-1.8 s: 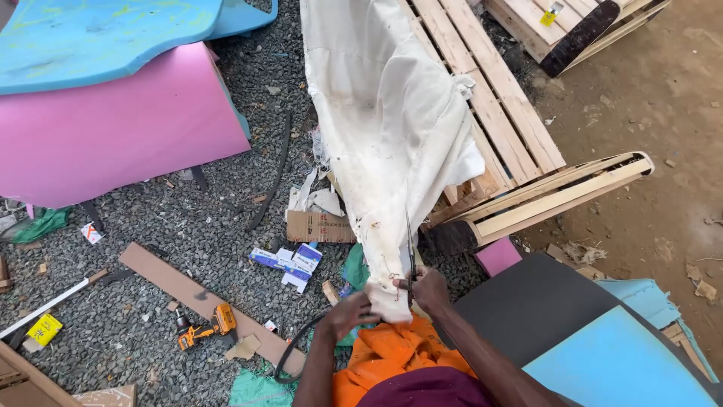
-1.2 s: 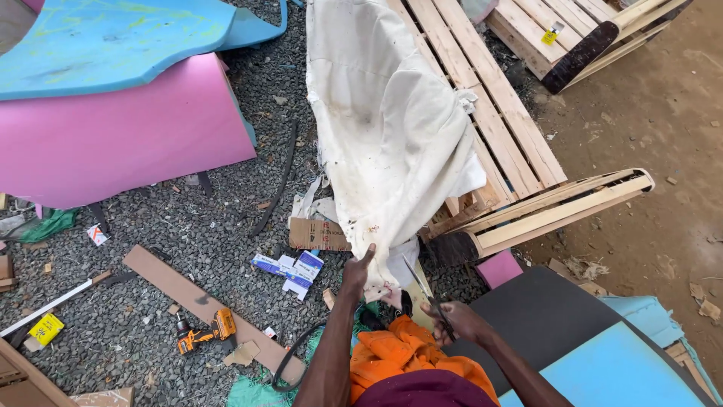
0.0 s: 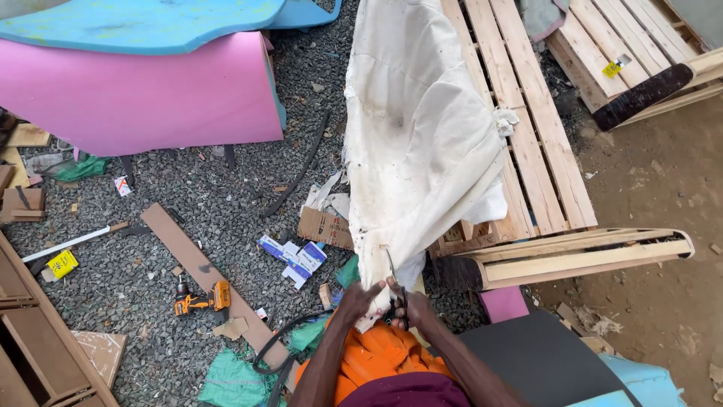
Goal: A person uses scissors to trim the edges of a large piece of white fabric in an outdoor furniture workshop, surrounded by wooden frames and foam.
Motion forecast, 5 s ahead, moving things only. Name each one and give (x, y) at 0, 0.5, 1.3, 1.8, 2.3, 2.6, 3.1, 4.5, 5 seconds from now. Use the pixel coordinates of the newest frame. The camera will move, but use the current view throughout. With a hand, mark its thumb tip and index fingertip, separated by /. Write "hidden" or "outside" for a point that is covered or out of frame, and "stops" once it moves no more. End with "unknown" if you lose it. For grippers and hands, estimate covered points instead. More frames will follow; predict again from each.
scissors with black handles: (396, 287) (383, 270) (365, 230) (360, 224) (358, 228) (350, 219) (342, 217) (353, 195) (339, 195)
large white fabric sheet: (418, 141) (404, 117) (387, 93) (397, 109) (394, 104) (392, 101) (378, 94) (388, 88) (399, 80)
left hand: (385, 281)/(361, 295) (364, 281)/(351, 294) (341, 269)/(331, 261) (335, 277)/(322, 289) (311, 283)/(288, 294) (311, 286)/(292, 299) (298, 295)/(274, 311) (262, 207)/(256, 216) (295, 215)/(278, 233)
right hand: (387, 279)/(397, 306) (371, 261)/(381, 288) (359, 222)/(364, 250) (355, 214)/(359, 248) (347, 220)/(355, 247) (339, 205)/(341, 227) (327, 204)/(335, 224) (345, 196)/(358, 215) (337, 184)/(331, 223)

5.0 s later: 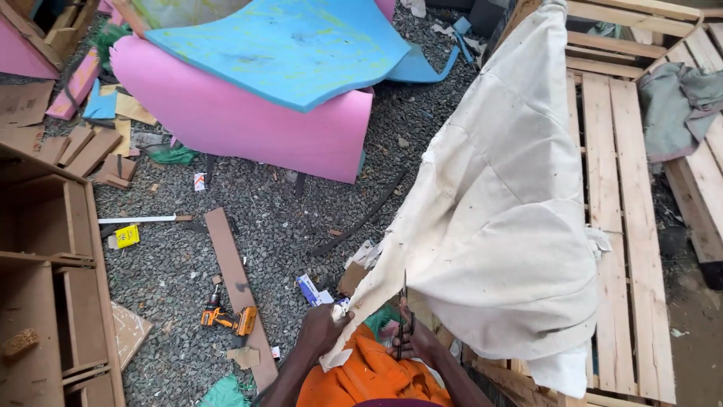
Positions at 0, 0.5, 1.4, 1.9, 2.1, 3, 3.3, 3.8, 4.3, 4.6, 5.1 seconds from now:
scissors with black handles: (404, 311) (401, 282) (391, 261) (397, 243) (398, 239) (421, 251) (423, 261) (395, 258) (395, 253) (392, 249) (412, 217)
large white fabric sheet: (508, 215) (494, 198) (492, 192) (501, 187) (506, 191) (504, 177) (505, 184) (498, 191) (494, 194) (498, 191) (513, 175)
left hand: (353, 312)/(331, 325) (348, 309)/(333, 316) (293, 304)/(273, 299) (277, 300)/(249, 319) (276, 294)/(252, 301) (395, 216)/(397, 219) (408, 229)/(410, 234) (385, 232)/(371, 238) (377, 227)/(375, 224) (375, 223)/(376, 222) (382, 215)/(385, 214)
right hand: (406, 300)/(387, 337) (402, 270)/(398, 299) (392, 245)/(391, 276) (391, 234)/(393, 257) (396, 237)/(385, 262) (418, 257)/(414, 260) (420, 267)/(412, 275) (396, 254)/(385, 285) (388, 262)/(393, 279) (393, 245)/(384, 279) (415, 206)/(411, 233)

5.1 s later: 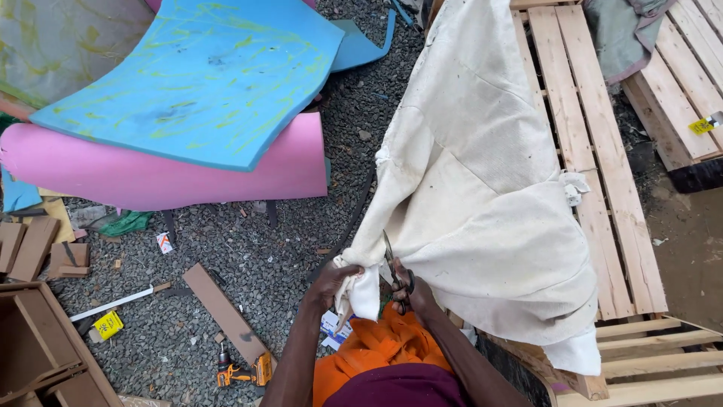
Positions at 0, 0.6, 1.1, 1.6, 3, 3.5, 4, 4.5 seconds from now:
scissors with black handles: (394, 269) (393, 267) (368, 244) (350, 238) (351, 174) (350, 167) (350, 161) (342, 153)
large white fabric sheet: (486, 192) (477, 180) (447, 179) (438, 168) (433, 124) (426, 112) stops
left hand: (363, 270)/(364, 261) (348, 255)/(348, 243) (335, 241)/(337, 234) (312, 245)/(313, 240) (251, 205)/(263, 194) (233, 202)/(250, 189) (223, 191)/(241, 182) (217, 188)/(231, 181)
right hand: (394, 258)/(397, 286) (390, 272)/(395, 296) (365, 247)/(365, 260) (345, 232)/(344, 261) (344, 174)/(340, 198) (343, 168)/(343, 174) (344, 162)/(340, 179) (347, 152)/(327, 181)

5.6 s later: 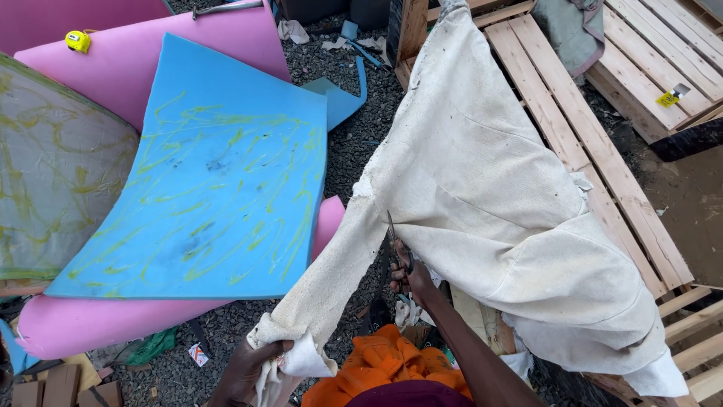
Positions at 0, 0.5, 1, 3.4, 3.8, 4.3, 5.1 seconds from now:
scissors with black handles: (395, 245) (397, 243) (406, 228) (431, 192) (456, 190) (470, 174) (459, 206)
large white fabric sheet: (497, 203) (503, 205) (507, 209) (523, 122) (528, 143) (504, 152) (485, 131)
left hand: (290, 342)/(289, 314) (296, 340)/(293, 312) (292, 349)/(291, 321) (284, 269)/(266, 246) (374, 182)/(352, 178) (444, 214)/(442, 213) (375, 201)/(374, 206)
right hand: (398, 244)/(387, 258) (404, 251)/(382, 277) (414, 231)/(384, 246) (426, 199)/(427, 216) (449, 199)/(467, 214) (466, 187)/(483, 201) (457, 214)/(476, 229)

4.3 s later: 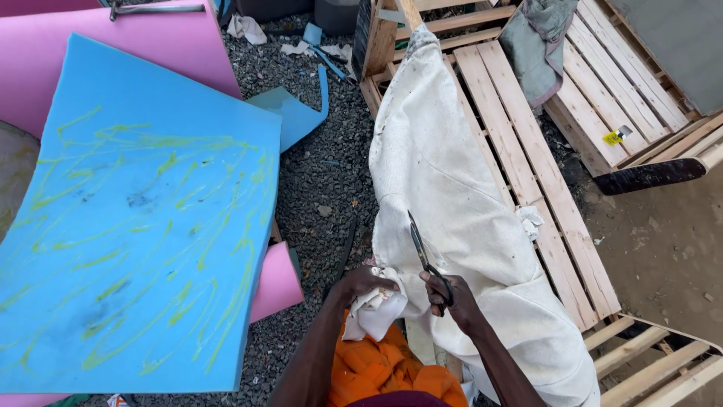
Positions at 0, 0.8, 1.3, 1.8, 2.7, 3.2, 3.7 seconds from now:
scissors with black handles: (426, 261) (413, 294) (373, 278) (374, 268) (346, 262) (383, 273) (472, 316)
large white fabric sheet: (463, 226) (445, 219) (450, 219) (443, 208) (435, 201) (459, 218) (459, 218)
white fabric strip: hidden hidden hidden hidden hidden (293, 240) (326, 158)
left hand: (397, 290)/(396, 285) (321, 280)/(320, 286) (314, 283)/(315, 288) (321, 289)/(321, 292) (333, 315)/(323, 300) (301, 227)/(284, 220) (370, 207)/(358, 202)
right hand: (421, 276)/(438, 293) (410, 305)/(429, 322) (377, 291)/(390, 303) (371, 283)/(392, 290) (342, 273)/(369, 281) (361, 278)/(380, 300) (460, 312)/(455, 335)

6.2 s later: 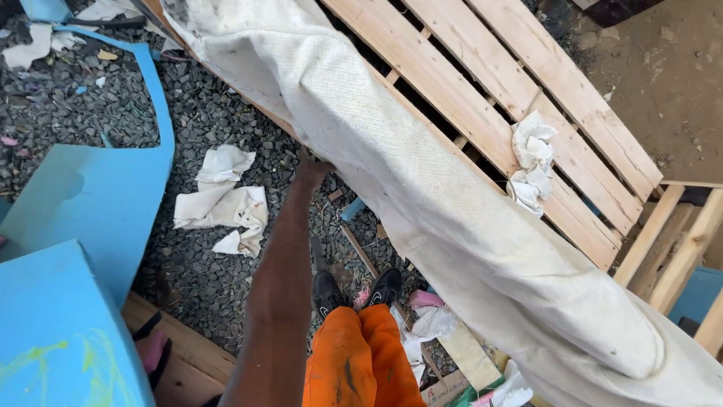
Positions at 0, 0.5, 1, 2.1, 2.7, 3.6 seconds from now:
large white fabric sheet: (452, 209) (431, 215) (448, 323) outside outside outside
left hand: (331, 166)/(320, 156) (325, 244)/(310, 276) outside/(391, 357) outside outside outside

